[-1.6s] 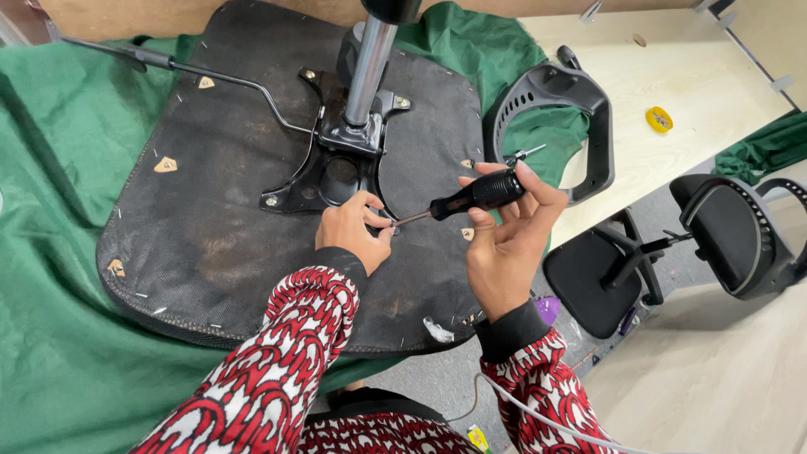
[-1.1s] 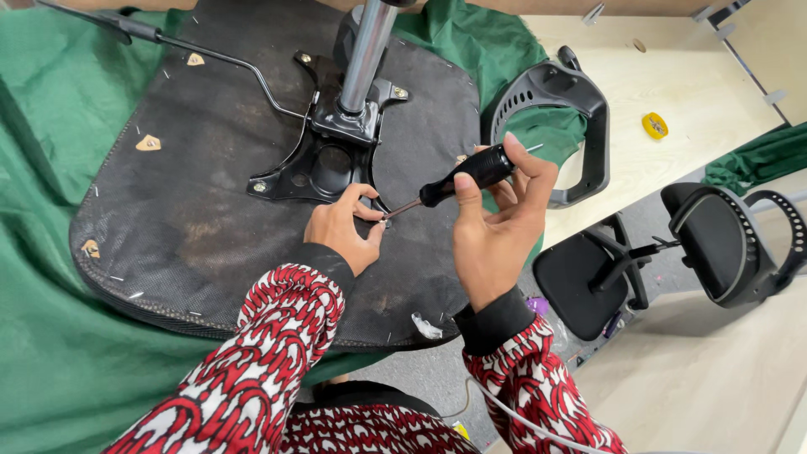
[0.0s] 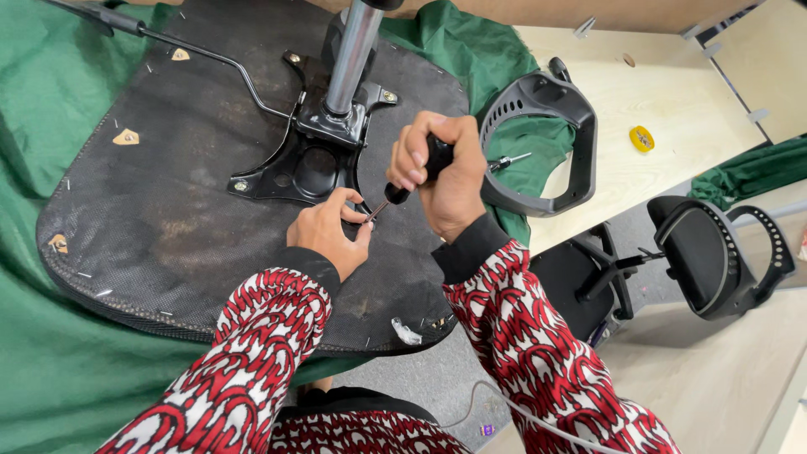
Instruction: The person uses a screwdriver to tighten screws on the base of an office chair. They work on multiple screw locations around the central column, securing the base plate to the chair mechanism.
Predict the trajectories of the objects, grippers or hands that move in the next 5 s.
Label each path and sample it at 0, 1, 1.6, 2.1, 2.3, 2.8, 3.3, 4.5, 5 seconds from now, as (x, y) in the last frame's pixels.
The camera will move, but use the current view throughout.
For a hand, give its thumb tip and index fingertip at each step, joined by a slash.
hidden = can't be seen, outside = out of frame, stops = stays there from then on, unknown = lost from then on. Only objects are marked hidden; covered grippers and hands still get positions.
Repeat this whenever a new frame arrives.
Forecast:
black-handled screwdriver: (409, 180) (408, 170) (407, 153) (412, 151) (410, 174) (416, 159) (423, 157) (378, 155) (409, 159)
right hand: (445, 117)/(429, 159) (444, 92)/(434, 127) (441, 66)/(427, 98) (452, 56)/(430, 80) (426, 73)/(445, 134) (452, 74)/(436, 95) (479, 87)/(453, 102) (378, 59)/(367, 99) (436, 83)/(421, 97)

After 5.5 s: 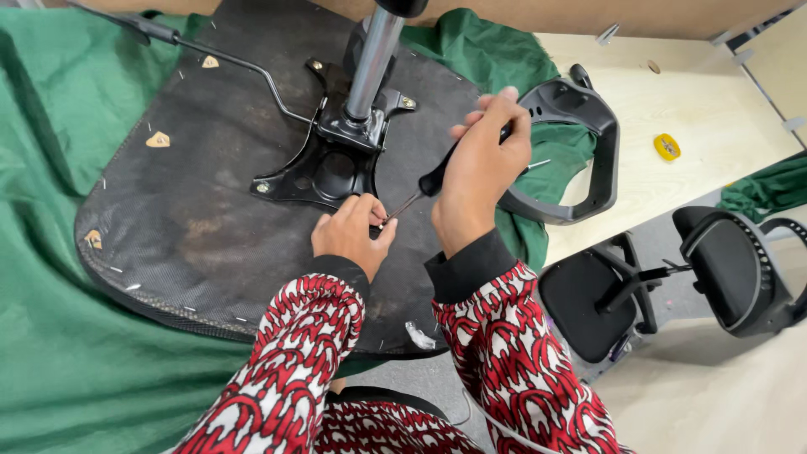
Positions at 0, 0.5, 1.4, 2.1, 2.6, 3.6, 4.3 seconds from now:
black-handled screwdriver: (440, 177) (423, 178) (425, 180) (437, 176) (425, 173) (421, 162) (416, 178)
right hand: (513, 90)/(482, 109) (438, 98)/(448, 142) (438, 112)/(444, 150) (510, 65)/(481, 119) (476, 75)/(455, 130) (429, 93)/(426, 121) (403, 123)/(414, 156)

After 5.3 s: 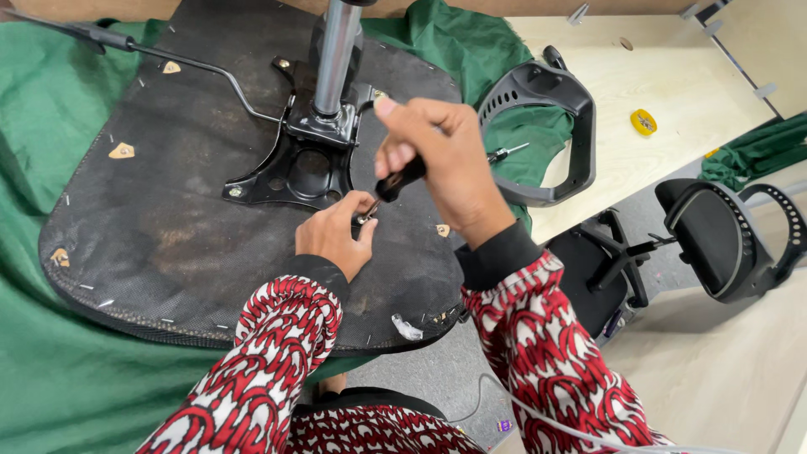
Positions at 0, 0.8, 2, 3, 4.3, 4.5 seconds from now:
black-handled screwdriver: (398, 180) (403, 173) (373, 180) (398, 158) (411, 173) (414, 171)
right hand: (392, 112)/(410, 156) (418, 60)/(424, 110) (350, 120)/(365, 150) (400, 77)/(390, 117) (436, 96)/(417, 104) (439, 95)/(421, 105)

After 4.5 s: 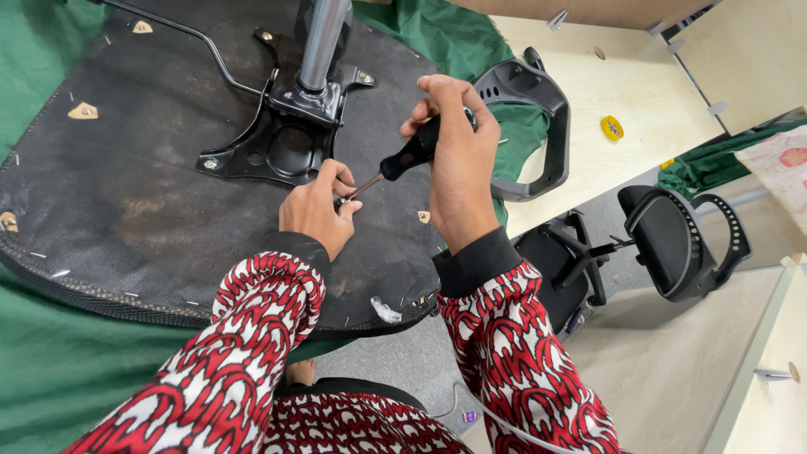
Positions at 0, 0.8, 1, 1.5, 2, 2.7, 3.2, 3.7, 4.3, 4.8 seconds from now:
black-handled screwdriver: (407, 156) (409, 149) (407, 153) (408, 158) (401, 156) (420, 162) (434, 185) (402, 185) (405, 192) (402, 196)
left hand: (360, 202)/(344, 180) (356, 201)/(359, 172) (366, 208)/(354, 172) (380, 204)/(358, 171) (365, 207)/(360, 195) (356, 207)/(354, 182) (349, 202)/(349, 193) (367, 203)/(355, 182) (358, 199)/(355, 190) (373, 183)/(341, 169)
right hand: (440, 78)/(420, 88) (435, 80)/(418, 86) (434, 81)/(416, 88) (435, 84)/(418, 88) (416, 84)/(400, 88) (468, 87)/(447, 90) (467, 110)/(457, 117) (396, 112)/(393, 122) (407, 121)/(399, 132) (402, 130)/(394, 141)

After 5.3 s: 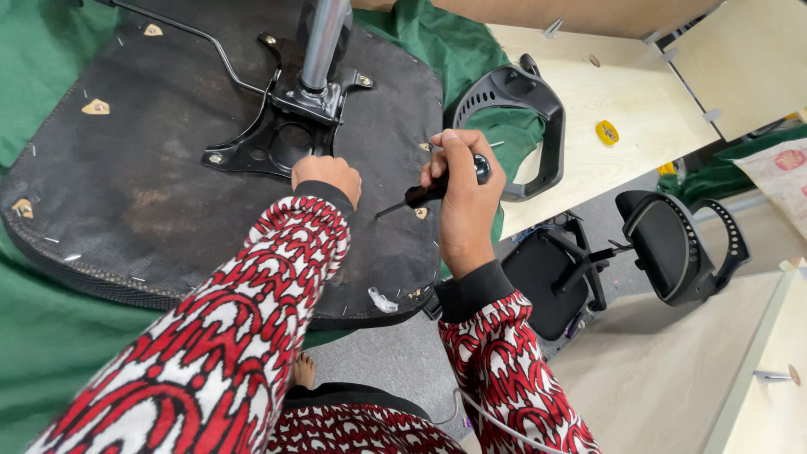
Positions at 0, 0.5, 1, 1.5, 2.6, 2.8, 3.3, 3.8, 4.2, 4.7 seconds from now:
black-handled screwdriver: (426, 193) (431, 196) (434, 194) (420, 190) (266, 97) (252, 102) (258, 107) (261, 124) (277, 132) (292, 131)
brass-coloured screw: (216, 158) (216, 158) (216, 158) (216, 158) (216, 158) (204, 179) (207, 182) (210, 183) hidden hidden
left hand: (357, 183)/(336, 193) (350, 191)/(334, 195) (353, 206)/(353, 190) (356, 211)/(353, 195) (223, 173)/(210, 166) (227, 177)/(219, 171) (229, 178)/(222, 173) (228, 183)/(221, 178) (236, 180)/(207, 170) (228, 165)/(205, 160)
right hand: (452, 136)/(439, 145) (459, 140)/(445, 153) (465, 138)/(450, 151) (440, 120)/(429, 137) outside/(314, 40) outside/(280, 39) (273, 1)/(283, 45) (275, 26)/(282, 73) (302, 51)/(302, 93) (256, 57)/(273, 105)

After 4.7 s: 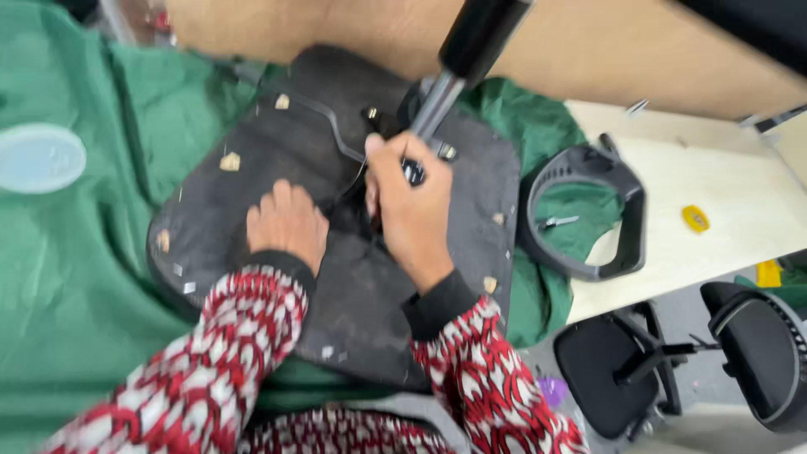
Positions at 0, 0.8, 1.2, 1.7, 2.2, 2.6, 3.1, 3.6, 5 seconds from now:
black-handled screwdriver: (391, 198) (404, 220) (414, 225) (413, 226) (431, 238) (529, 195) (550, 178) (549, 155) (517, 119)
left hand: (319, 210)/(302, 204) (318, 206)/(296, 203) (325, 204)/(298, 207) (316, 224)/(298, 223) (319, 245)/(312, 217) (339, 236)/(344, 219) (446, 245)/(414, 218) (445, 280)/(428, 230) (448, 166)/(440, 163)
right hand: (374, 139)/(380, 176) (399, 155)/(403, 187) (412, 164)/(414, 195) (428, 164)/(420, 193) (457, 205)/(491, 210) (548, 164)/(598, 148) (568, 163)/(613, 142) (567, 130)/(609, 109) (515, 116)/(541, 85)

